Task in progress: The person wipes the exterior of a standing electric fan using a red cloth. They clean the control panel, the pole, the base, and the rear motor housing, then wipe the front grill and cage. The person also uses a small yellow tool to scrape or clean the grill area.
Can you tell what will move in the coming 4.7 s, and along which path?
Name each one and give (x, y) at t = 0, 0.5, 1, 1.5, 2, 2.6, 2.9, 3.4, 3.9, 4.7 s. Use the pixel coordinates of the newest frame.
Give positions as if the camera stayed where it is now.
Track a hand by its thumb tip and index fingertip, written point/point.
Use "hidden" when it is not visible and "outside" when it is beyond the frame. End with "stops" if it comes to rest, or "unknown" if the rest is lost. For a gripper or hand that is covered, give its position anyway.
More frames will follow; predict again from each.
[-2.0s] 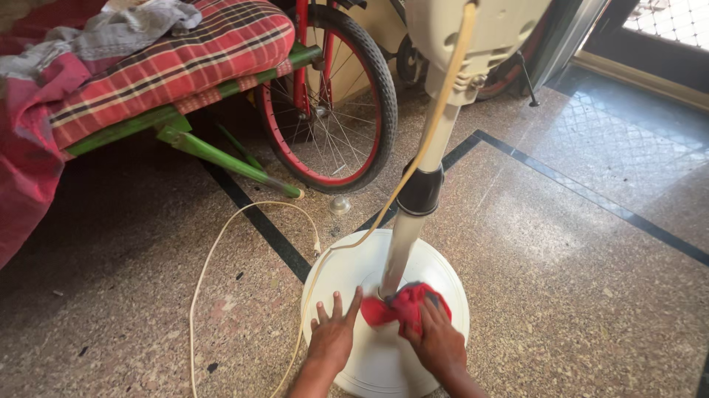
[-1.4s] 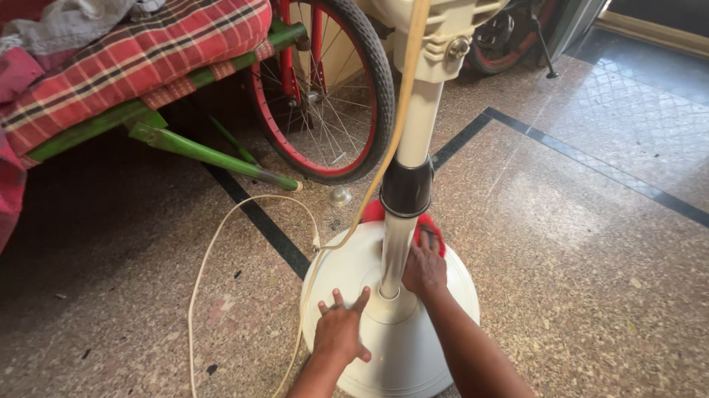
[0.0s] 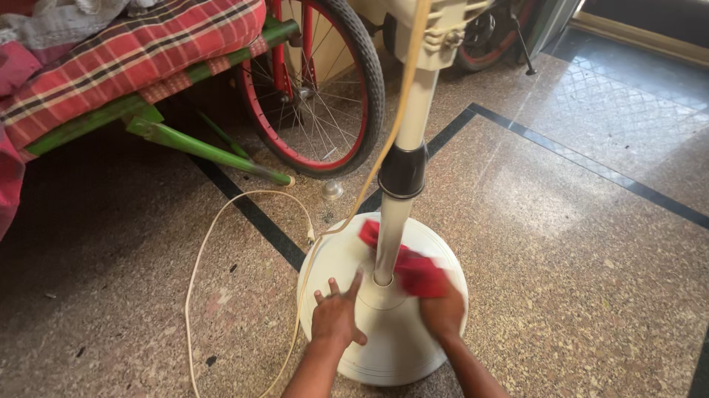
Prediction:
red cloth: (414, 271) (395, 294) (390, 285) (402, 288) (389, 281) (392, 284) (427, 290) (373, 313) (443, 260) (343, 307)
left hand: (362, 345)/(356, 270) (355, 303)/(360, 275) (355, 319)/(333, 274) (353, 332)/(356, 279) (353, 336)/(346, 285) (347, 337)/(354, 283) (356, 349)/(356, 278) (337, 313)/(359, 279) (334, 317)/(357, 282) (305, 314)/(318, 283)
right hand: (420, 275)/(423, 272) (377, 347)/(381, 313) (354, 315)/(357, 266) (377, 340)/(376, 299) (346, 297)/(367, 260) (369, 329)/(371, 288) (408, 336)/(413, 294) (352, 376)/(345, 338) (427, 303)/(422, 272) (335, 355)/(320, 334)

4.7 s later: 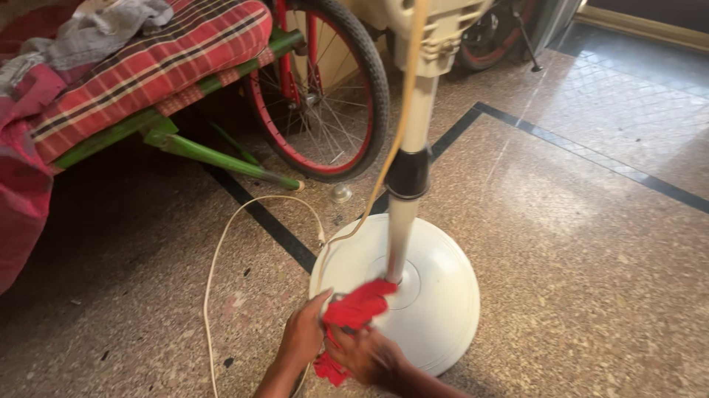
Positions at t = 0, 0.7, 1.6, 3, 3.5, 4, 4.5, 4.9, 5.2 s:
red cloth: (352, 312) (348, 282) (435, 234) (436, 115) (432, 181) outside (473, 46) (441, 171) outside
white standing electric fan: (408, 174) (418, 176) (409, 135) outside outside outside outside outside outside
left hand: (315, 319)/(327, 288) (324, 337)/(321, 306) (407, 331)/(407, 275) (412, 59)/(380, 17) outside outside outside outside outside
right hand: (345, 359)/(330, 339) (351, 351)/(337, 317) (414, 276)/(415, 246) (452, 115)/(439, 79) (450, 182)/(449, 159) outside (449, 41)/(438, 38) (441, 171)/(447, 143) outside

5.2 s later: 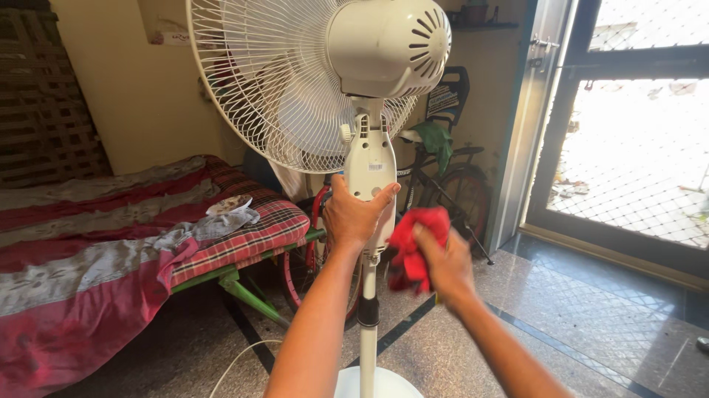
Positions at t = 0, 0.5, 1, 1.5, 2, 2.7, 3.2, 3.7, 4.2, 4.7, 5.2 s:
red cloth: (414, 243) (440, 43) (398, 160) (398, 198) (386, 200) (380, 178) (388, 168) (392, 177) stops
white standing electric fan: (371, 168) (374, 165) (369, 141) (376, 172) (371, 172) (362, 170) (380, 153) (388, 157) (383, 154) stops
left hand: (398, 187)/(354, 183) (397, 188)/(354, 180) (392, 190)/(352, 177) (378, 187)/(354, 186) (359, 189)/(353, 193) (356, 187)/(352, 189) (379, 212)/(355, 179) (351, 291)/(362, 255) (267, 325)/(274, 282) (244, 356)/(254, 313) (220, 375)/(232, 323)
right hand: (418, 230)/(417, 223) (429, 63)/outside (425, 188)/(433, 182) (385, 211)/(397, 183) (398, 215)/(408, 184) (378, 188)/(397, 164) (356, 182)/(415, 169) (360, 196)/(424, 174) (356, 200)/(415, 178) stops

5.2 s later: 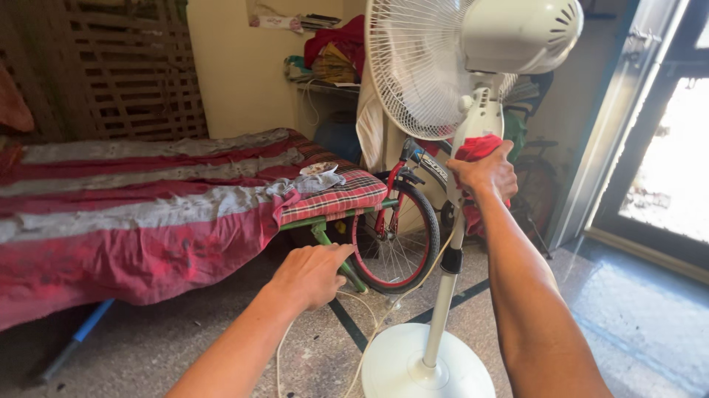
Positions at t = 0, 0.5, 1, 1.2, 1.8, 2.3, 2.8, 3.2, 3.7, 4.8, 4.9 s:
red cloth: (479, 150) (488, 152) (481, 150) (477, 150) (487, 189) (511, 200) (497, 187) (531, 163) (588, 122) (586, 50) (592, 68)
white standing electric fan: (481, 124) (496, 127) (490, 123) (484, 124) (473, 149) (470, 109) (458, 117) (448, 133) (448, 119) (497, 30) (499, 36)
left hand: (343, 280)/(349, 246) (290, 268)/(297, 235) (433, 221)/(432, 196) (451, 208)/(438, 182) (473, 139)/(455, 143) (472, 188)/(454, 176) (455, 192)/(434, 188) (447, 216)/(425, 215) (455, 160)/(424, 146) (527, 63)/(565, 6) (528, 68)/(574, 8)
right hand: (449, 165)/(505, 150) (455, 161)/(516, 153) (453, 164)/(511, 150) (449, 165)/(504, 151) (461, 192)/(476, 169) (492, 192)/(489, 186) (523, 163)/(520, 165) (544, 144)/(541, 147) (558, 118)/(570, 109) (577, 60)/(610, 32) (598, 89)/(619, 50)

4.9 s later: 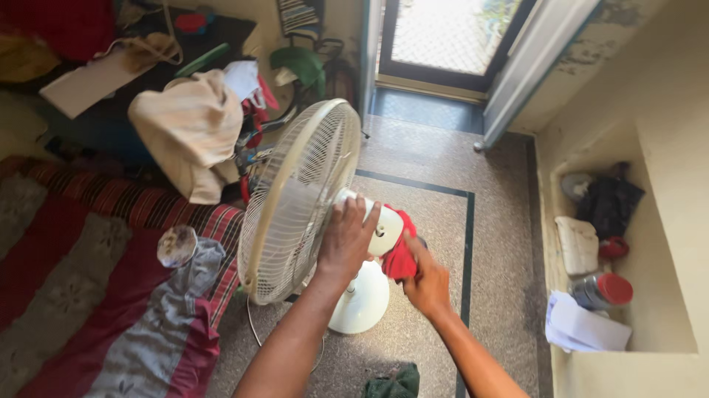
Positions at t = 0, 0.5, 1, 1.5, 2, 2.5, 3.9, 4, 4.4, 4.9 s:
red cloth: (400, 248) (423, 247) (398, 252) (411, 266) (415, 298) (427, 285) (406, 236) stops
white standing electric fan: (332, 219) (333, 223) (326, 228) (332, 232) (341, 234) (342, 229) (329, 222) stops
left hand: (368, 255)/(375, 200) (363, 258)/(376, 209) (354, 249)/(375, 210) (385, 251)/(389, 241) (402, 253)/(389, 246) (373, 240)/(380, 226) (382, 230)/(355, 230) (382, 233)/(344, 235) (383, 234)/(374, 227) (386, 235)/(371, 226)
right hand: (409, 271)/(409, 235) (421, 253)/(417, 233) (402, 259)/(406, 228) (405, 267)/(415, 251) (413, 296)/(418, 279) (429, 283)/(435, 265) (400, 220)/(397, 236) (392, 226)/(396, 240) stops

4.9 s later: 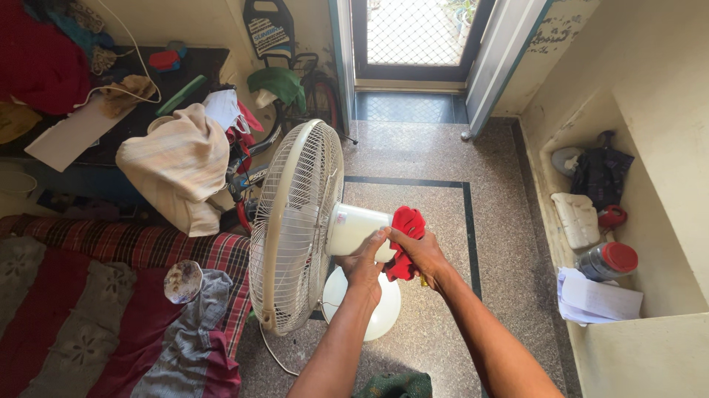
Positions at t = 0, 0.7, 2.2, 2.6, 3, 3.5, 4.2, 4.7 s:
red cloth: (405, 237) (390, 242) (372, 228) (371, 231) (383, 230) (385, 230) (373, 227) (401, 226)
left hand: (383, 236)/(368, 229) (368, 228)/(353, 238) (369, 226)/(345, 232) stops
right hand: (388, 231)/(394, 241) (392, 254)/(396, 229) (379, 243)/(391, 224) (381, 243)/(392, 228) (384, 236)/(392, 226) (384, 236)/(392, 231) (383, 243)/(391, 231) (395, 226)/(413, 225)

